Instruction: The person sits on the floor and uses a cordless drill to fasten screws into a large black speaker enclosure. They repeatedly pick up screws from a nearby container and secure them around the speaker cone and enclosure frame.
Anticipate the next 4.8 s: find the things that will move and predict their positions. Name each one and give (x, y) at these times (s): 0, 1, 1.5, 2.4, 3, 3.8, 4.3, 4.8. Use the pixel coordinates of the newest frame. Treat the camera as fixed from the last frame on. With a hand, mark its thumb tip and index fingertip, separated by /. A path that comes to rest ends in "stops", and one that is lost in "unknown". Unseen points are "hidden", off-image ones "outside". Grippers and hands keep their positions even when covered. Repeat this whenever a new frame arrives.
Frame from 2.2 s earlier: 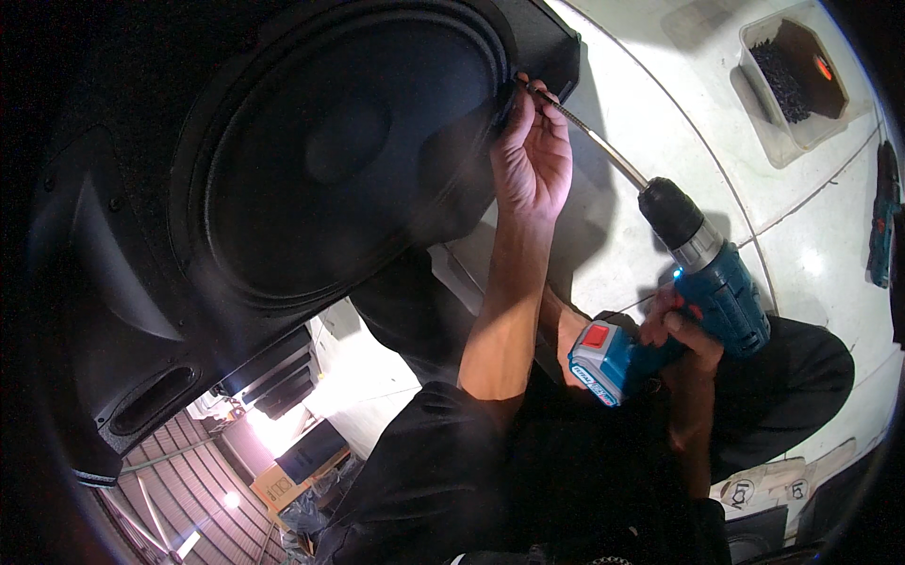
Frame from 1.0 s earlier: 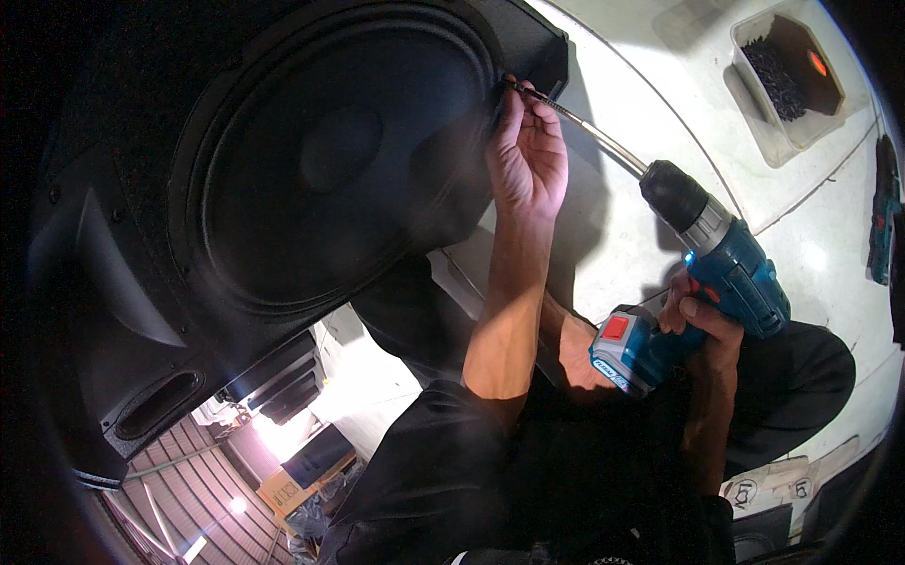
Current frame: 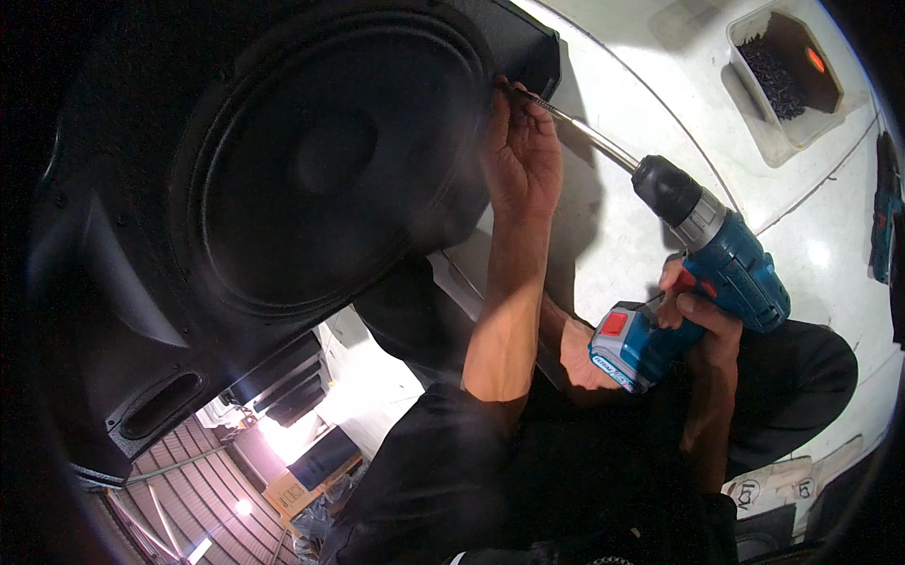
teal cordless drill with long bit: (721, 253) (713, 259) (715, 259) (714, 246) (694, 303) (682, 304) (688, 295) (688, 295)
small black screw: (502, 85) (511, 85) (506, 84) (507, 78) (520, 113) (522, 112) (511, 106) (509, 106)
left hand: (495, 97)/(501, 85) (497, 90)/(509, 82) (497, 90)/(506, 81) (490, 84)/(501, 68) (512, 115)/(515, 99) (533, 134)/(531, 112) (501, 117)/(512, 101) (498, 119)/(509, 101)
right hand: (679, 299)/(673, 279) (677, 301)/(667, 282) (676, 300)/(668, 279) (677, 294)/(668, 276) (649, 338)/(640, 320) (636, 337)/(631, 320) (645, 328)/(639, 316) (641, 331)/(636, 320)

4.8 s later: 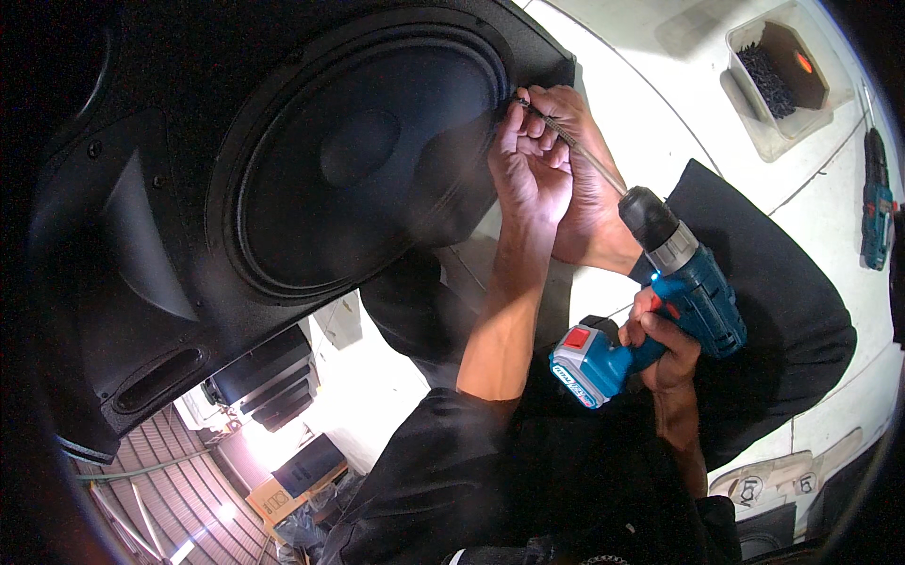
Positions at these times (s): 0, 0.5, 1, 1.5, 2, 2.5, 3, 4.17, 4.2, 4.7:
teal cordless drill with long bit: (692, 280) (689, 276) (686, 267) (690, 256) (694, 251) (695, 251) (723, 282) (761, 313) (761, 309) (738, 285)
small black screw: hidden hidden hidden hidden hidden hidden hidden (537, 134) (531, 125) (496, 35)
left hand: (509, 112)/(521, 95) (509, 111)/(524, 96) (511, 107)/(524, 94) (518, 113)/(531, 96) (514, 102)/(523, 92) (516, 102)/(524, 91) (537, 146)/(545, 132) (518, 100)/(524, 114) (516, 98)/(522, 114) (490, 53)/(515, 29)
right hand: (648, 316)/(642, 307) (646, 312)/(642, 308) (642, 298)/(641, 293) (644, 295)/(641, 271) (649, 287)/(650, 265) (649, 287)/(655, 260) (686, 318)/(678, 291) (714, 361)/(712, 324) (713, 360)/(712, 323) (679, 322)/(684, 286)

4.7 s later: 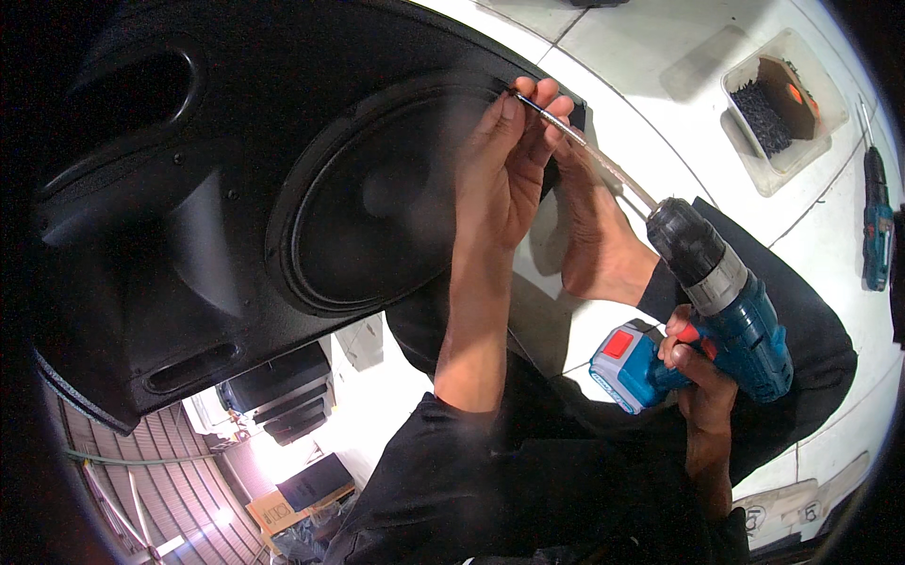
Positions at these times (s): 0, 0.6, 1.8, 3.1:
teal cordless drill with long bit: (730, 314) (734, 304) (728, 303) (723, 280)
left hand: (506, 109)/(527, 88) (501, 106)/(521, 85) (494, 94)/(494, 28) (491, 91)/(491, 27)
right hand: (672, 349)/(680, 316) (674, 347)/(682, 317) (670, 350)/(676, 328) (670, 327)/(676, 311)

